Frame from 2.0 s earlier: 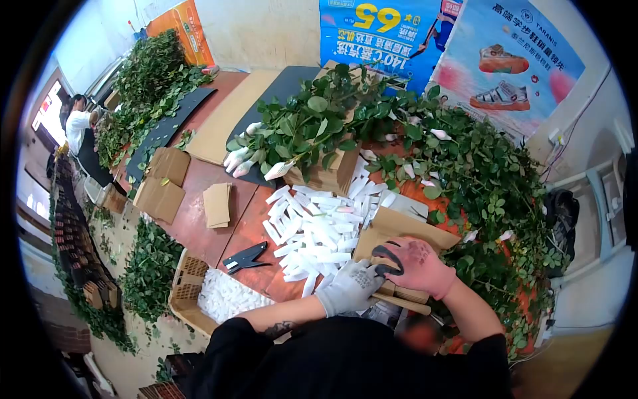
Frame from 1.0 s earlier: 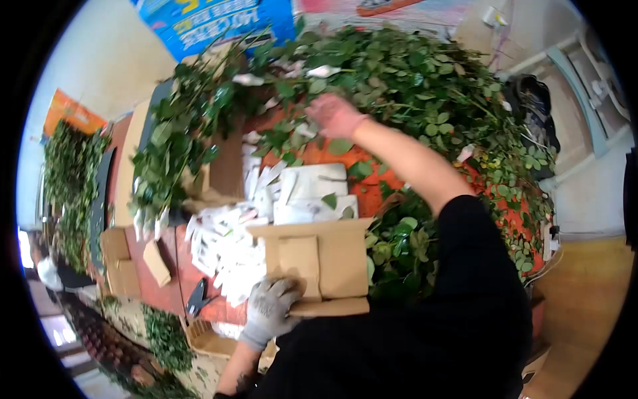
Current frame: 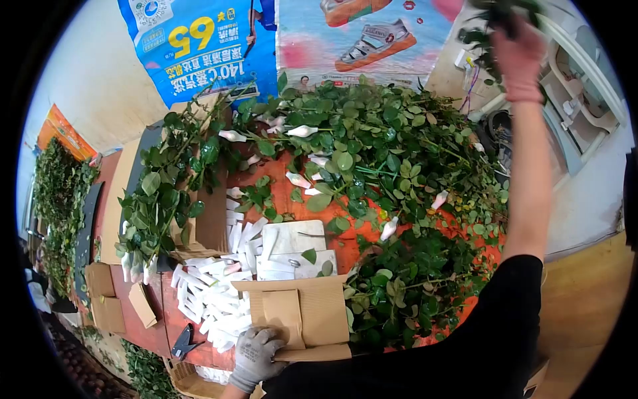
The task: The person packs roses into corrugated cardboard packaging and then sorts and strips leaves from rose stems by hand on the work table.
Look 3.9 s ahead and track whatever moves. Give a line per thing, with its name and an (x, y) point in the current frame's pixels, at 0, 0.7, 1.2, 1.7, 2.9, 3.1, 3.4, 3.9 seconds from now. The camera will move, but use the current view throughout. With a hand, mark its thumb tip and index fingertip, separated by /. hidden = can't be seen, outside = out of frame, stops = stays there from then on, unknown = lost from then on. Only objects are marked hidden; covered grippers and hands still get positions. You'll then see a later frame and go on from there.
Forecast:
leafy rose with sleeved bud: (498, 25) (351, 91) hidden hidden hidden hidden hidden hidden
large bunch of leafy roses: hidden hidden (346, 121) (346, 121) (375, 106) (378, 107) (385, 108) (379, 104)
left hand: (286, 361)/(283, 345) (285, 360)/(283, 342) (284, 357)/(284, 340) (263, 341)/(271, 314) (345, 93)/(345, 88) stops
right hand: (492, 26)/(497, 15) (361, 97)/(354, 89) (377, 130)/(367, 117) (355, 204)/(351, 197) (355, 178)/(349, 155) (350, 172)/(345, 150) (351, 169)/(348, 155) (381, 153)/(379, 134)

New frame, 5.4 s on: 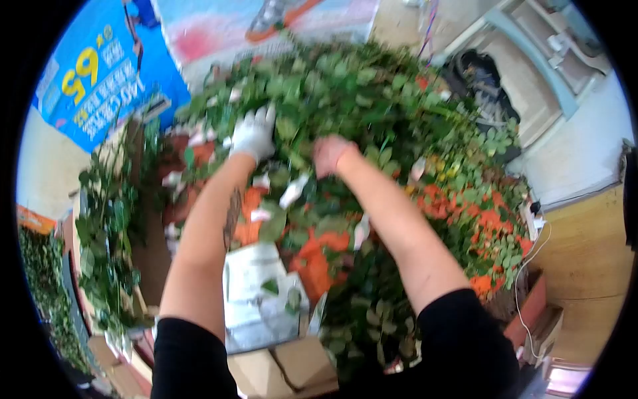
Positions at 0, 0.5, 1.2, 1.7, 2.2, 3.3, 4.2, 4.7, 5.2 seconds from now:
large bunch of leafy roses: (319, 100) (336, 89) (314, 90) (274, 98) stops
small bunch of sleeved roses: (334, 165) (342, 155) (483, 117) (288, 159) (289, 181) hidden hidden hidden hidden
long rose stem with sleeved bud: hidden hidden hidden hidden (305, 204) (326, 202) (324, 127) (313, 176) (314, 188)
pink rose with white sleeve: hidden hidden hidden hidden (331, 158) (463, 92) (557, 89) hidden hidden
left hand: (269, 142)/(270, 104) (271, 106)/(276, 87) (254, 128)/(245, 115) (171, 276)/(167, 264) (231, 225)/(223, 204) (273, 217)/(263, 210) (279, 158)/(275, 160) (271, 216)/(272, 209) (277, 227)/(277, 219)
right hand: (323, 172)/(320, 158) (334, 177)/(325, 146) (450, 66)/(441, 29) (286, 152)/(282, 121) (335, 161)/(330, 146) (453, 96)/(456, 88) (562, 84)/(568, 73) (335, 106)/(325, 78) (339, 106)/(330, 96)

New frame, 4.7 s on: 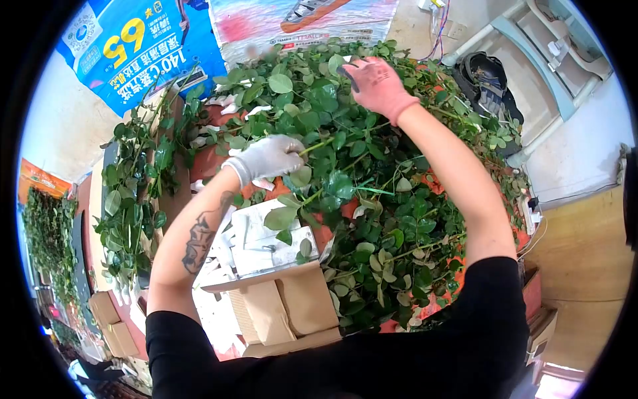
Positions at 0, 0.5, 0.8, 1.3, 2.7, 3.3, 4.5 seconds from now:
long rose stem with sleeved bud: (334, 138) (334, 149) (328, 148) (331, 158) (342, 174) (287, 157) (301, 170)
leafy rose with white sleeve: hidden (341, 85) (342, 66) (325, 68) hidden hidden hidden
leafy rose with sleeved bud: hidden hidden hidden hidden (218, 109) (514, 10) (374, 69)
left hand: (298, 163)/(299, 160) (301, 175)/(301, 171) (291, 173)/(291, 170) (296, 187)/(294, 185) (308, 196)/(311, 194) (241, 178)/(243, 182) (253, 198)/(259, 194)
right hand: (356, 85)/(349, 64) (358, 88)/(351, 81) (384, 54)/(370, 43) (342, 85)/(328, 78) (245, 94)/(236, 88) unknown

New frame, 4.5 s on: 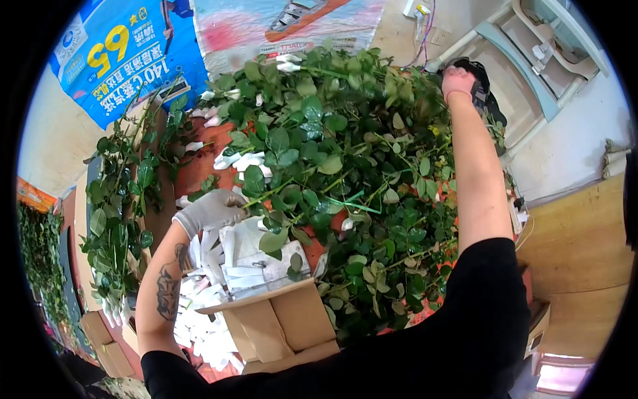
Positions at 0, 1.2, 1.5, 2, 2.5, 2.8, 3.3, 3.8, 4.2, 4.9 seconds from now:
long rose stem with sleeved bud: (289, 185) (287, 161) (301, 174) (315, 198) (309, 166) (300, 185) (315, 170) (269, 135) (229, 107) hidden
pair of sleeved pink roses: hidden (336, 129) (297, 178) (557, 66) (468, 98) (447, 104) (448, 100) (468, 93) (480, 88) (452, 56)
left hand: (241, 214)/(247, 210) (245, 193)/(256, 188) (254, 170)/(277, 175) (276, 215)/(269, 205) (269, 193)/(275, 186) (266, 215)/(264, 211) (281, 198)/(278, 187) unknown
right hand: (447, 78)/(448, 76) (349, 135)/(333, 104) (312, 172)/(302, 143) (511, 83)/(518, 65) (486, 93)/(491, 71) (463, 109)/(465, 84) (456, 100)/(463, 78) unknown

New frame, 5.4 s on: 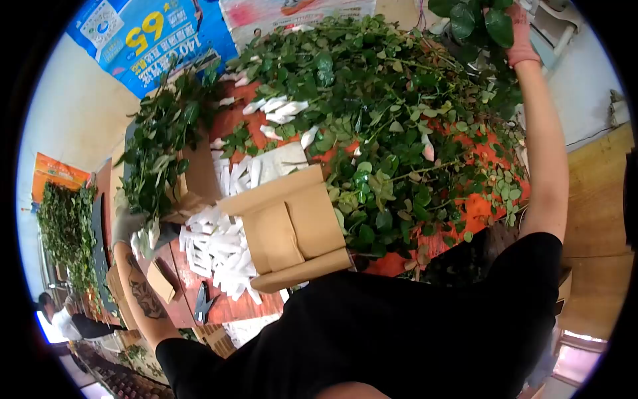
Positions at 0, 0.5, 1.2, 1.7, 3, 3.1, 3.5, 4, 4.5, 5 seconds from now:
pair of sleeved pink roses: (483, 20) (299, 232) (328, 233) (322, 236) stops
thin leafy rose stem: hidden hidden (397, 94) (452, 19) hidden hidden hidden hidden hidden hidden
rose with white mesh sleeve: hidden hidden (331, 102) (331, 102) (321, 97) (321, 80) outside outside (286, 204) (321, 219)
left hand: (140, 210)/(130, 199) (227, 263)/(203, 228) (288, 259)/(293, 241) (287, 260)/(290, 242) (287, 257)/(286, 233) (287, 258)/(286, 233) (285, 257)/(284, 235) (287, 261)/(284, 238) (264, 266)/(259, 245) (272, 265)/(262, 240)
right hand: (490, 19)/(497, 13) (319, 224)/(316, 225) (403, 97)/(406, 92) (505, 36)/(495, 28) (335, 97)/(323, 87) (337, 83)/(328, 74) outside outside (333, 193)/(316, 189) (316, 216)/(321, 214)

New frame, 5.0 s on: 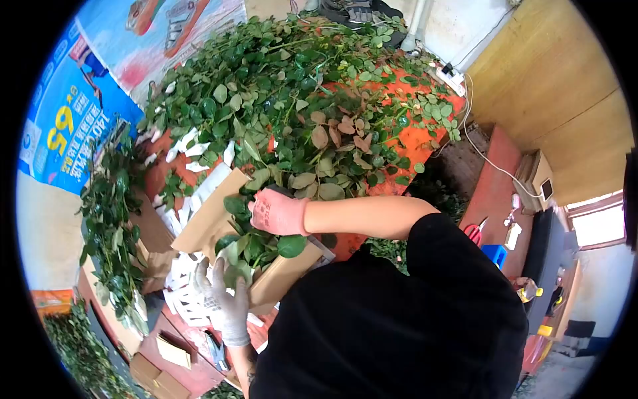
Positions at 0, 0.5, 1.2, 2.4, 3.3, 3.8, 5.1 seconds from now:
pale pink sleeved rose: hidden hidden (198, 89) (188, 58) outside outside hidden
left hand: (241, 279)/(220, 260) (253, 268)/(234, 249) (250, 267)/(230, 246) (246, 268)/(227, 252) (249, 271)/(229, 252) (249, 270)/(230, 254) (246, 269)/(225, 251)
right hand: (262, 218)/(265, 213) (252, 134)/(241, 129) (218, 80)/(208, 76) (201, 55)/(195, 47) outside outside (159, 169)/(156, 167)

